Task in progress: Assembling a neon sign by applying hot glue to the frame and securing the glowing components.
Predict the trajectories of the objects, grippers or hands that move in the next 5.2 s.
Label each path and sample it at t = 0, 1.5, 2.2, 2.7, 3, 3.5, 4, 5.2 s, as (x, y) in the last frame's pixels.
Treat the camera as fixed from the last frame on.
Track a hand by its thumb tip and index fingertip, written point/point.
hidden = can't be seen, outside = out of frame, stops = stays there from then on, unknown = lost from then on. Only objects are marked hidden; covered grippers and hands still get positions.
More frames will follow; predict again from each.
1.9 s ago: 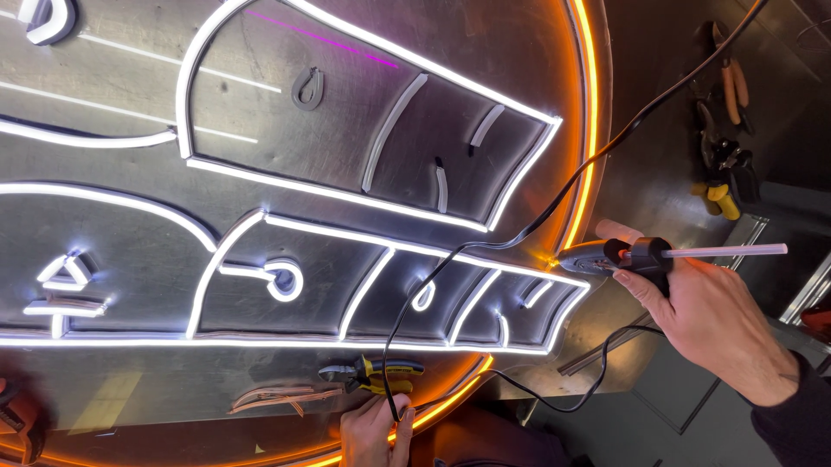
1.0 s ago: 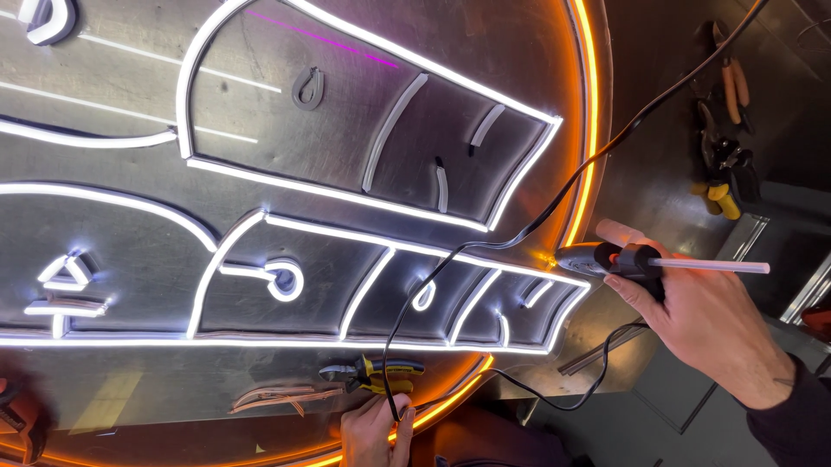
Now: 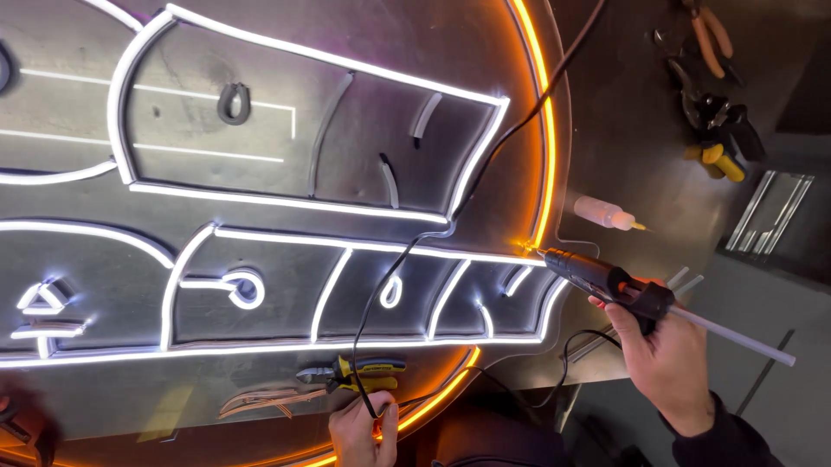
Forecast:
black power cord: (396, 263) (327, 254) (326, 254) (327, 255) (330, 258) (329, 256) (331, 257) (334, 260)

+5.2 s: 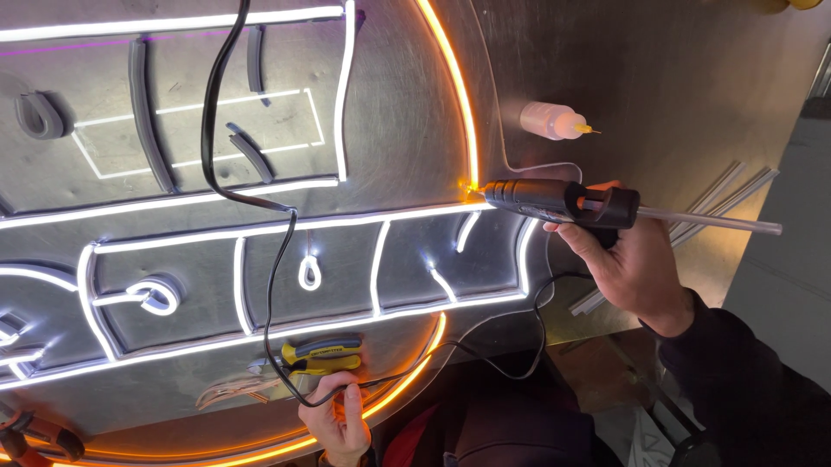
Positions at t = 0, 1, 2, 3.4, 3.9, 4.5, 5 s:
black hot glue gun: (567, 204) (574, 204) outside (537, 420) (434, 397) (421, 287) (425, 282)
black power cord: (283, 248) (285, 249) (265, 212) (242, 223) (242, 223) (255, 217) (262, 214)
left hand: (352, 382)/(354, 380) (352, 382)/(356, 382) (314, 394)/(315, 397) (218, 444)/(226, 438) outside (265, 379)/(267, 374) (263, 370)/(263, 377)
right hand: (561, 226)/(556, 219) (566, 223)/(561, 218) outside (579, 432)/(506, 420) (440, 418)/(416, 396) (417, 304)/(419, 274) (417, 301)/(419, 273)

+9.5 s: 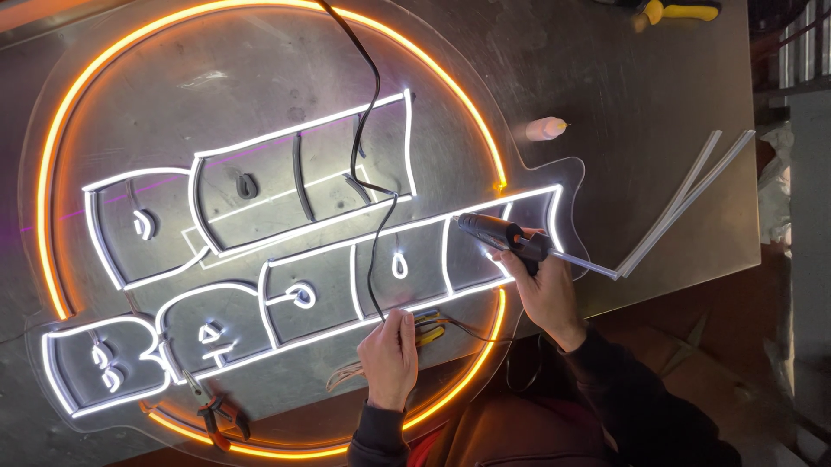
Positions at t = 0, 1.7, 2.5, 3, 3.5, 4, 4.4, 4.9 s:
black hot glue gun: (508, 237) (477, 299) (509, 359) (564, 301) (539, 291) (581, 273) (610, 277) (565, 328)
black power cord: (379, 230) (373, 229) (373, 229) (373, 229) (373, 229) (355, 216) (331, 227) (307, 228)
left hand: (408, 312)/(406, 327) (381, 437)/(370, 400) (471, 295)/(453, 254) (301, 432)/(300, 417) (415, 393)/(407, 383) (390, 324)/(378, 309) (339, 349)/(332, 365) (288, 348)/(276, 351)
right hand: (505, 255)/(506, 239) (490, 303)/(472, 309) (537, 335)/(488, 347) (592, 297)/(551, 287) (563, 296)/(527, 286) (604, 289)/(570, 276) (624, 289)/(591, 274) (577, 339)/(560, 319)

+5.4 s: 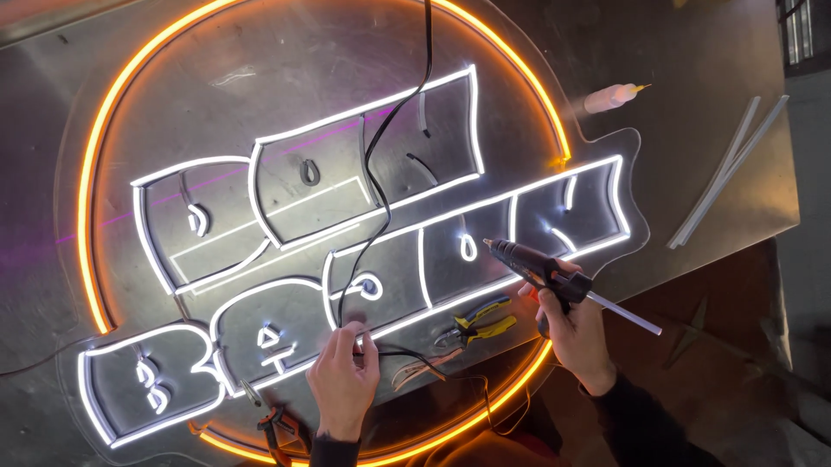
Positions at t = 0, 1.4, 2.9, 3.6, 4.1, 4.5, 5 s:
black hot glue gun: (545, 272) (481, 246) (481, 247) (487, 249) (490, 254) (489, 255) (480, 254)
right hand: (542, 290)/(541, 265) (479, 263)/(476, 244) (482, 260)/(475, 258) (489, 264)/(481, 261) (491, 268)/(478, 258) (487, 268)/(477, 261) (484, 269)/(473, 259)

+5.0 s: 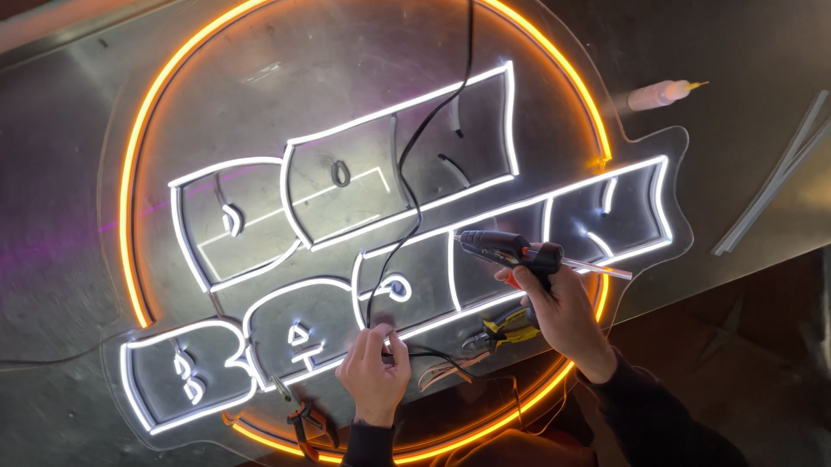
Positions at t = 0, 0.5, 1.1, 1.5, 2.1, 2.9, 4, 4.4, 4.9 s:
black hot glue gun: (515, 253) (489, 249) (455, 246) (442, 255) (449, 249) (464, 246) (473, 243) (472, 244) (491, 243)
black power cord: (412, 233) (405, 247) (382, 278) (378, 281) (377, 278) (372, 273) (384, 262) (385, 262) (391, 259)
left hand: (391, 334)/(388, 334) (392, 347)/(385, 351) (404, 358)/(395, 355) (412, 364)/(395, 355) (407, 360)/(393, 351) (393, 354)/(388, 354) (400, 355)/(389, 355) (397, 353)/(388, 356) (392, 358)/(385, 359)
right hand: (520, 269)/(507, 258) (487, 265)/(502, 266) (452, 269)/(481, 254) (442, 278)/(460, 249) (447, 272)/(472, 247) (459, 261)/(480, 261) (468, 258)/(486, 261) (470, 258)/(482, 259) (490, 257)/(499, 249)

